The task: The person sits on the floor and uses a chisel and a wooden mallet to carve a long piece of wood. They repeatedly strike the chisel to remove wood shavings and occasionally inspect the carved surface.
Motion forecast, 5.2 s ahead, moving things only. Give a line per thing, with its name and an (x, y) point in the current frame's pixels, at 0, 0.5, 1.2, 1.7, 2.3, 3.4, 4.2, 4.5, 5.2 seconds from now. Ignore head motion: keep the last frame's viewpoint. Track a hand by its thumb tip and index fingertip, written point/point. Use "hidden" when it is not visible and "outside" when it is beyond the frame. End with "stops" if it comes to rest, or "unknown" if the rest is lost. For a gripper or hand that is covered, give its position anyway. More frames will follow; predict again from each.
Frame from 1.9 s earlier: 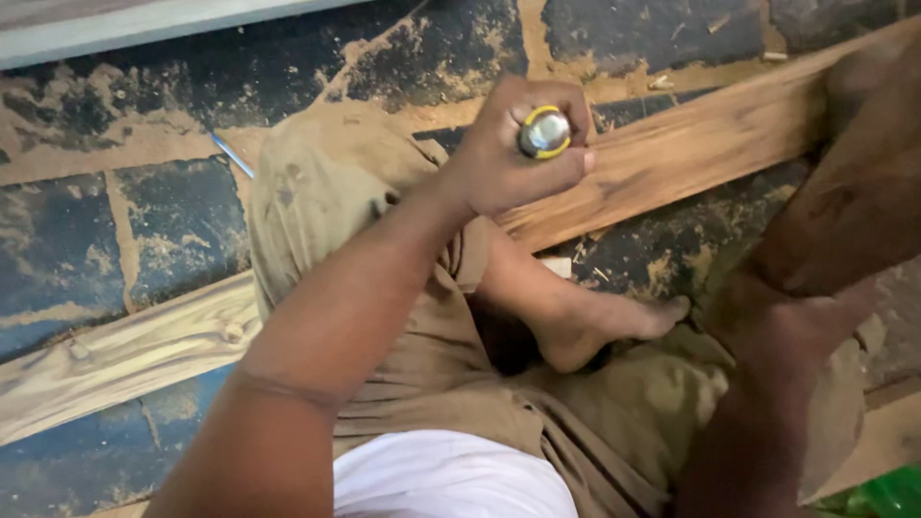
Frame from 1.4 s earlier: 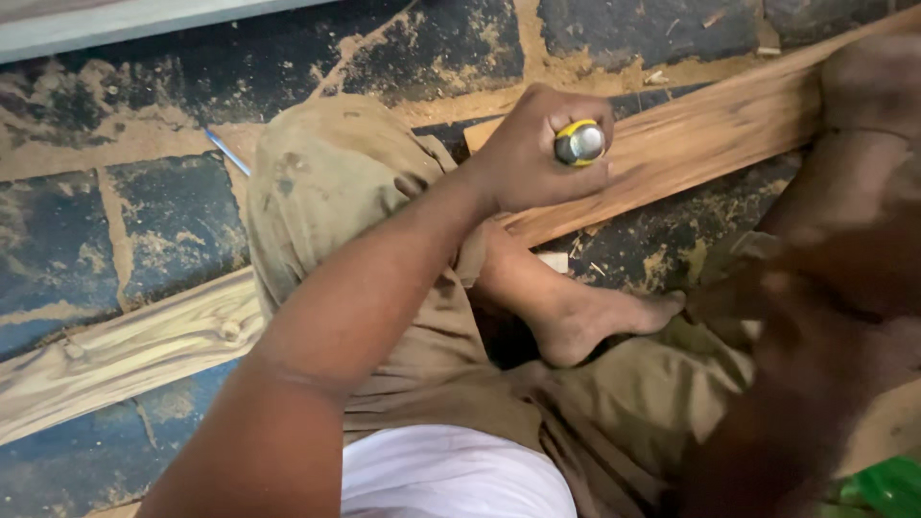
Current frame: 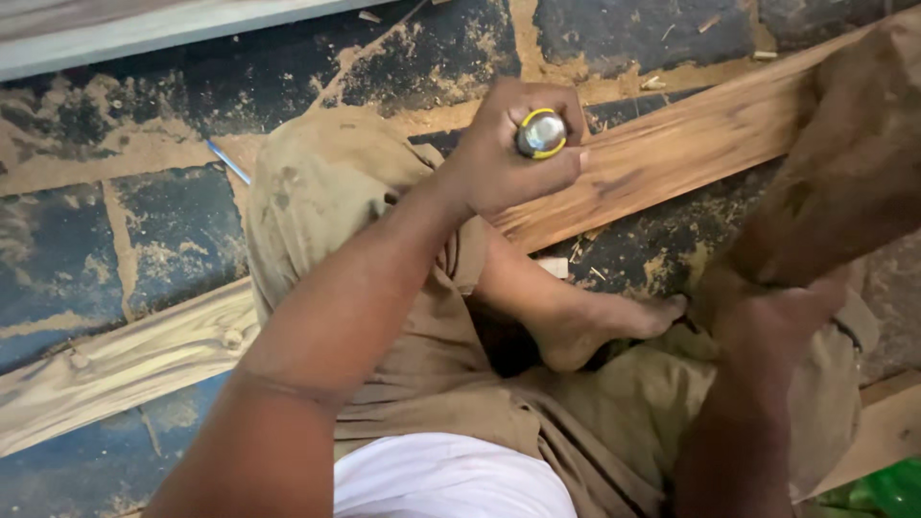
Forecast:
chisel with yellow and black handle: (541, 134) (560, 152) (564, 152) (552, 151) (587, 136) (587, 157) (545, 128) (531, 164) hidden
wooden mallet: (838, 180) (842, 284) (809, 155) (674, 141) (858, 188) (858, 196) (822, 215) (831, 211) (659, 131)
left hand: (581, 162)/(560, 152) (589, 180)/(578, 168) (595, 177)/(576, 164) (592, 179)/(587, 161) (618, 164)/(599, 155) (610, 183)/(593, 165) (587, 149)/(566, 146) (567, 187)/(551, 180) (586, 175)/(573, 164)
right hand: (738, 230)/(786, 204) (748, 284)/(807, 233) (711, 211)/(761, 181) (716, 215)/(775, 167) (737, 265)/(796, 225) (714, 236)/(801, 193) (743, 270)/(779, 226) (736, 273)/(790, 223) (748, 195)/(797, 134)

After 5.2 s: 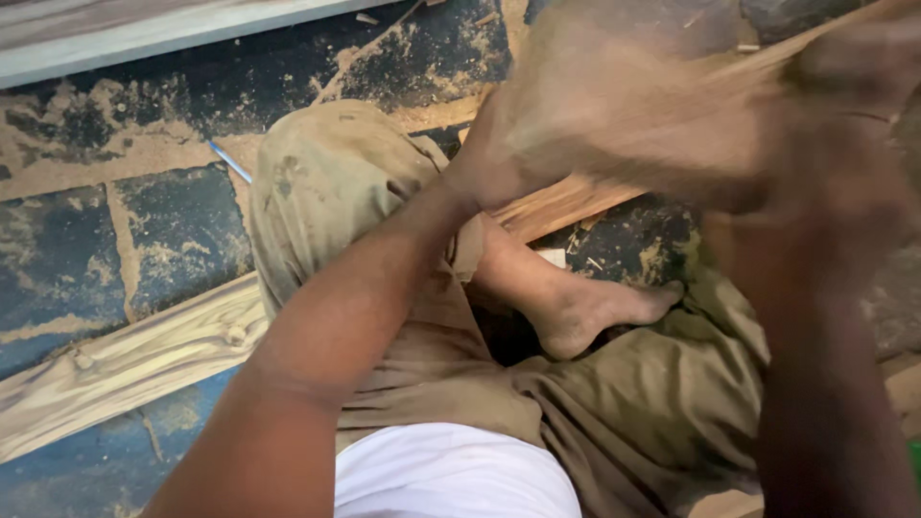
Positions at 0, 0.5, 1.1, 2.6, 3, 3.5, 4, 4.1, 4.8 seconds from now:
chisel with yellow and black handle: hidden hidden (551, 148) (535, 138) (529, 132) (521, 125) (511, 117) (515, 121) (523, 114)
wooden mallet: (648, 115) (628, 123) (830, 152) (664, 97) (627, 124) (633, 129) (779, 288) (804, 285) (792, 277)
left hand: (580, 164)/(566, 154) (572, 162)/(559, 151) (577, 166)/(569, 150) (569, 150)/(549, 105) (575, 161)/(561, 155) (574, 167)/(573, 130) (561, 135)/(534, 138) (562, 138)/(539, 141) (564, 136)/(545, 136)
right hand: (738, 173)/(780, 109) (705, 197)/(736, 122) (669, 204)/(716, 173) (710, 199)/(763, 119) (716, 198)/(735, 133) (682, 206)/(731, 134) (815, 265)/(808, 263) (837, 270)/(820, 263) (830, 268)/(830, 264)

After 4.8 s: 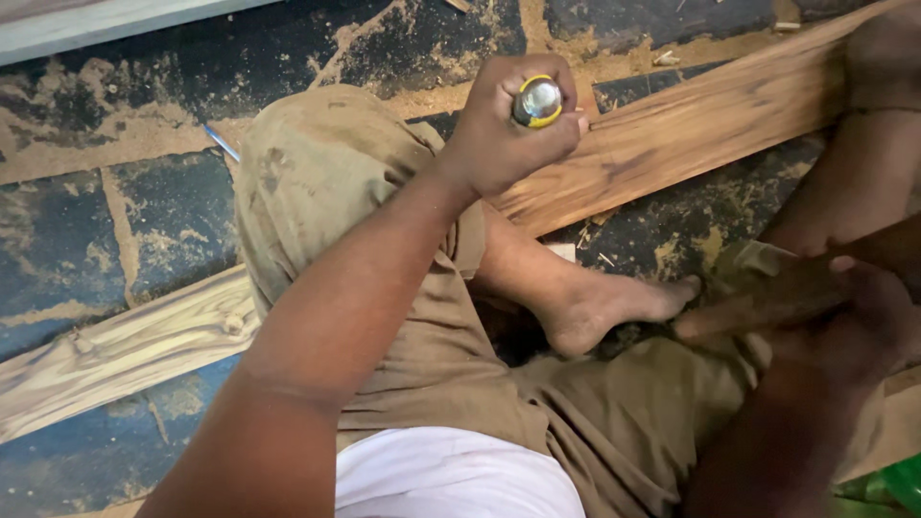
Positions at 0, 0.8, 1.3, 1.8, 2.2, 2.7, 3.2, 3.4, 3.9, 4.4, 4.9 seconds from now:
chisel with yellow and black handle: (537, 102) (541, 134) (543, 151) (495, 67) (518, 112) (566, 98) (534, 113) (528, 115) (546, 117) (543, 123) (540, 127)
wooden mallet: (827, 281) (647, 114) (650, 116) (807, 130) (813, 295) (814, 310) (809, 299) (812, 301) (804, 280) (688, 99) (867, 144)
left hand: (581, 126)/(561, 126) (590, 153)/(586, 126) (579, 161)/(584, 122) (549, 74)/(531, 80) (570, 129)/(544, 132) (607, 123)/(584, 120) (580, 134)/(557, 130) (576, 137)/(554, 132) (592, 137)/(570, 135) (579, 141)/(566, 114) (584, 147)/(569, 135)
right hand: (872, 273)/(871, 267) (735, 195)/(781, 125) (729, 204)/(764, 117) (706, 236)/(786, 178) (840, 277)/(831, 259) (873, 277)/(851, 259) (858, 271)/(848, 263) (859, 271)/(846, 261) (800, 265)/(811, 253) (735, 143)/(779, 74) (717, 194)/(767, 148)

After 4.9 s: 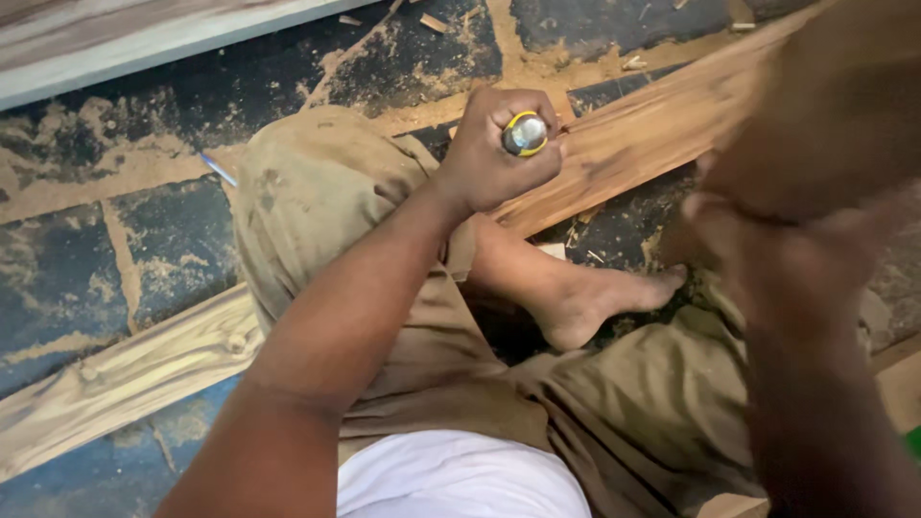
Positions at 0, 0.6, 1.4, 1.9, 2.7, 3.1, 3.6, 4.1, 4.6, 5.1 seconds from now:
chisel with yellow and black handle: (524, 134) (497, 130) (452, 125) (494, 134) (509, 146) (515, 150) (513, 141) (510, 130) (585, 109) (577, 125)
wooden mallet: (827, 129) (600, 121) (816, 144) (828, 177) (628, 114) (670, 115) (633, 149) (777, 138) (823, 154) (842, 252)
left hand: (567, 150)/(552, 140) (565, 159)/(550, 152) (507, 133)/(491, 142) (545, 148)/(521, 153) (566, 163)/(557, 148) (558, 184)/(563, 138) (553, 151)/(547, 124) (561, 137)/(542, 142) (627, 126)/(601, 132) (621, 140)/(600, 137)
right hand: (695, 186)/(737, 139) (689, 196)/(728, 106) (732, 240)/(818, 160) (743, 247)/(781, 196) (705, 188)/(765, 94) (687, 193)/(751, 125) (715, 197)/(748, 111) (703, 232)/(784, 175) (725, 236)/(794, 180) (794, 253)/(850, 221)

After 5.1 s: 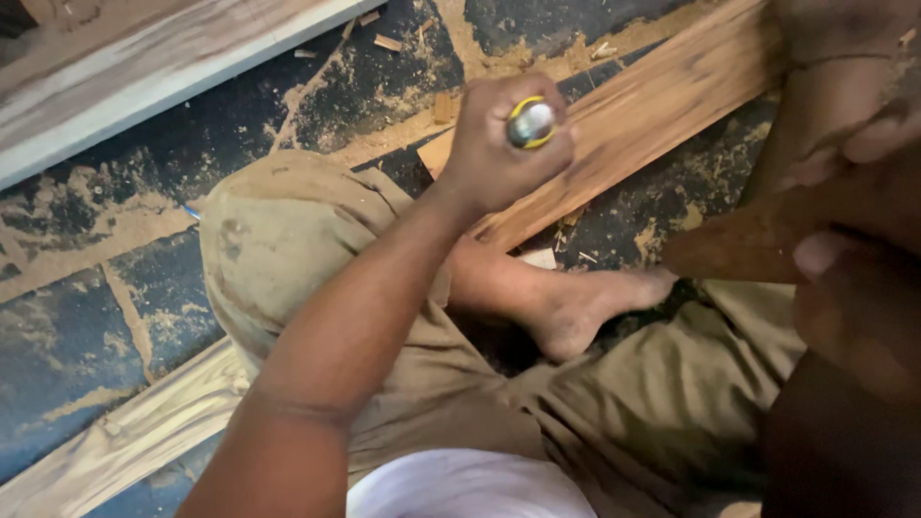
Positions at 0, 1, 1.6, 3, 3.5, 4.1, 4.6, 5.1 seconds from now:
chisel with yellow and black handle: (530, 122) hidden (494, 103) (484, 121) hidden hidden (500, 130) (493, 125)
wooden mallet: (835, 216) (625, 107) (697, 111) hidden (610, 130) (611, 127) (694, 122) (784, 136)
left hand: (577, 131)/(556, 131) (566, 159)/(559, 118) (543, 115)/(534, 106) (534, 127)/(511, 129) (559, 143)/(543, 130) (563, 155)/(557, 110) (548, 139)/(541, 135) (541, 134)/(524, 140)
right hand: (783, 224)/(841, 181) (713, 178)/(761, 79) (685, 175)/(739, 118) unknown

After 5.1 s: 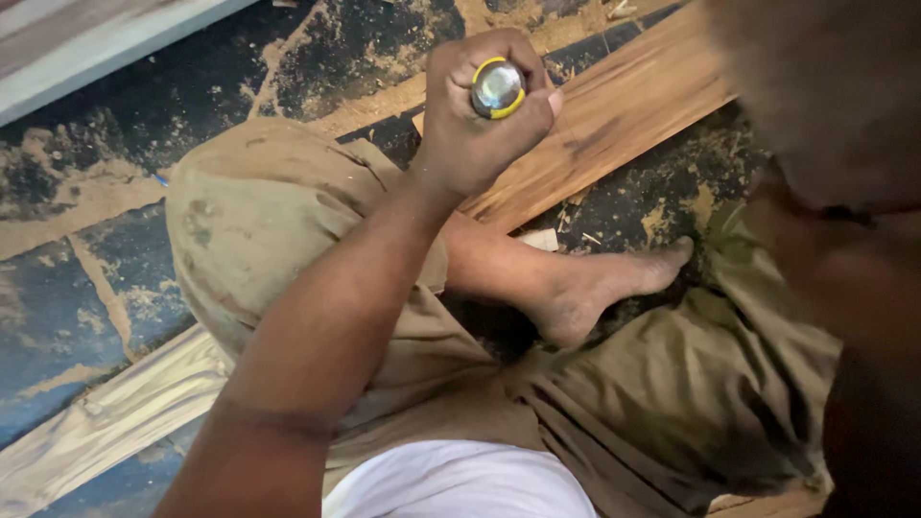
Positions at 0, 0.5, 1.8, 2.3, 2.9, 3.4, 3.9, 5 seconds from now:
chisel with yellow and black handle: (497, 88) hidden (454, 47) (523, 81) (593, 45) (564, 78) hidden (516, 60)
wooden mallet: (835, 101) (639, 84) (767, 57) (886, 61) outside (730, 28) (688, 62) (850, 148)
left hand: (552, 98)/(532, 105) (579, 112)/(567, 72) (524, 44)/(515, 48) (584, 93)/(562, 93) (633, 75)/(614, 60) (605, 94)/(599, 69) (618, 104)/(600, 89) (578, 69)/(556, 78)
right hand: (755, 167)/(766, 135) (753, 147)/(825, 31) (766, 149)/(868, 71) (759, 185)/(872, 108) (822, 162)/(905, 58) (809, 106)/outside (784, 143)/(866, 76) (780, 212)/(800, 171)

